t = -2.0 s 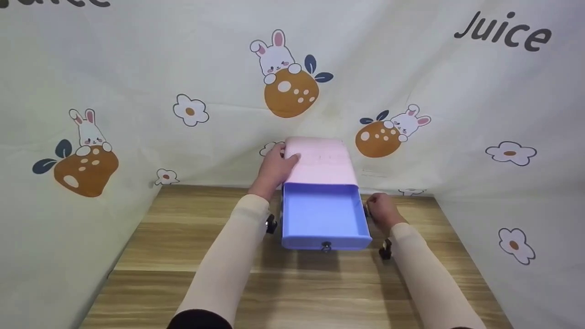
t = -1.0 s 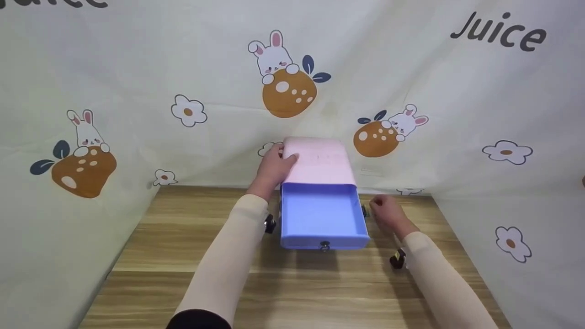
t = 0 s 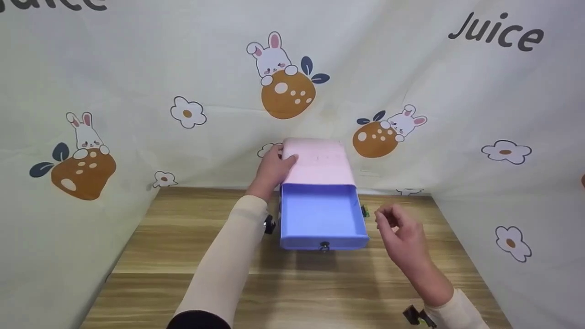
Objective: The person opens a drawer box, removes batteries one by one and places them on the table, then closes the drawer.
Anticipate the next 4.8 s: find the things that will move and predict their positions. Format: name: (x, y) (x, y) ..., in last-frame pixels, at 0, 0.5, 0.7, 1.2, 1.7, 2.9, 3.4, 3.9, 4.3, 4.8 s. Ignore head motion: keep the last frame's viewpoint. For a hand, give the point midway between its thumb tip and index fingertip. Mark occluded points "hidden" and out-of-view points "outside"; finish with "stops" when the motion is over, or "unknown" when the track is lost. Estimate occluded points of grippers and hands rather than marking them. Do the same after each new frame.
right hand: (371, 220) (334, 265) (326, 271) (323, 265) (322, 263) (321, 258) (320, 257) (320, 253) (320, 250) (319, 247)

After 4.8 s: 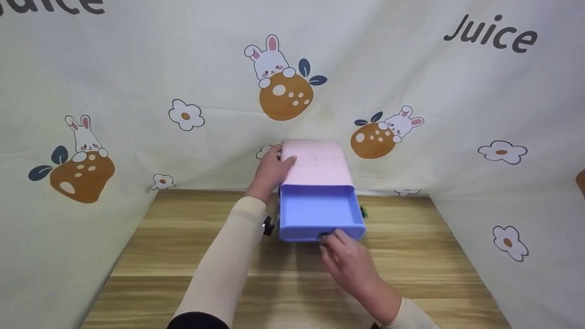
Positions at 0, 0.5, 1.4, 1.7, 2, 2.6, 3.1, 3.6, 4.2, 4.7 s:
blue plastic drawer: (321, 212) (321, 211) (320, 207) (319, 206) (320, 205) (319, 203) stops
right hand: (318, 248) (318, 246) (317, 241) (317, 239) (316, 236) (315, 232) (314, 230) (314, 227) (314, 224) (313, 220)

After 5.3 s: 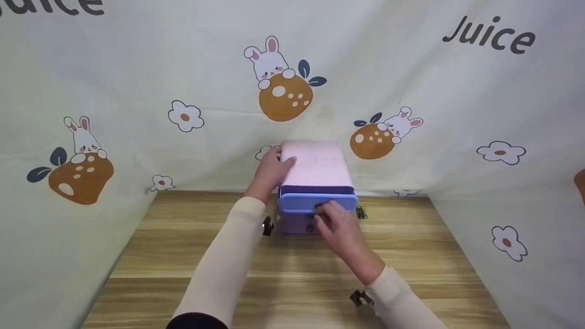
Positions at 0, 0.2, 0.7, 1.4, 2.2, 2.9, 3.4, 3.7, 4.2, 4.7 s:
right hand: (313, 220) (313, 218) (311, 215) (312, 213) (311, 210) stops

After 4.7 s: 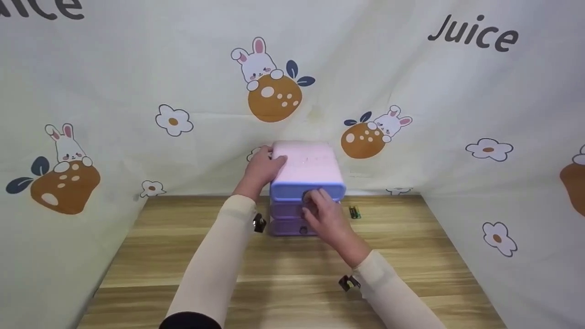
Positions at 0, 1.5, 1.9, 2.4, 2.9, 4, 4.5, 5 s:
right hand: (301, 207) (299, 229) (299, 229) (300, 233) (301, 238) (302, 244) stops

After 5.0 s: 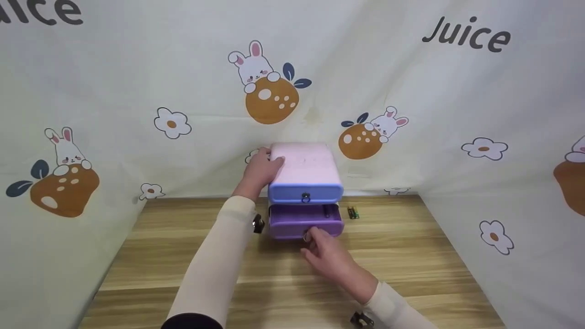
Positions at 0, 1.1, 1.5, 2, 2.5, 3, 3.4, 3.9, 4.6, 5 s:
right hand: (301, 249) (302, 254) (302, 255) (302, 257) (302, 260) (302, 264) (302, 267) (303, 269) (303, 274) (303, 277)

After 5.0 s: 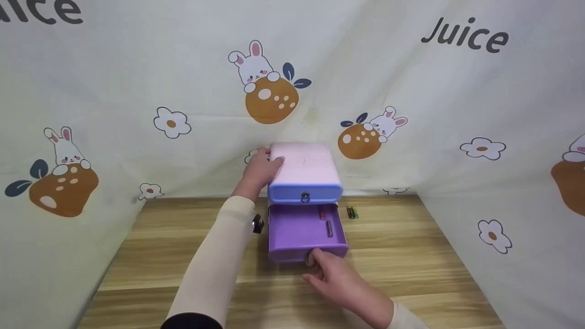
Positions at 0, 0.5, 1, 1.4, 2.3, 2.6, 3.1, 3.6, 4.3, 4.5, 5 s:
right hand: (303, 276) (304, 278) (304, 281) (303, 282) (314, 259) (313, 236) (317, 231) (319, 232) stops

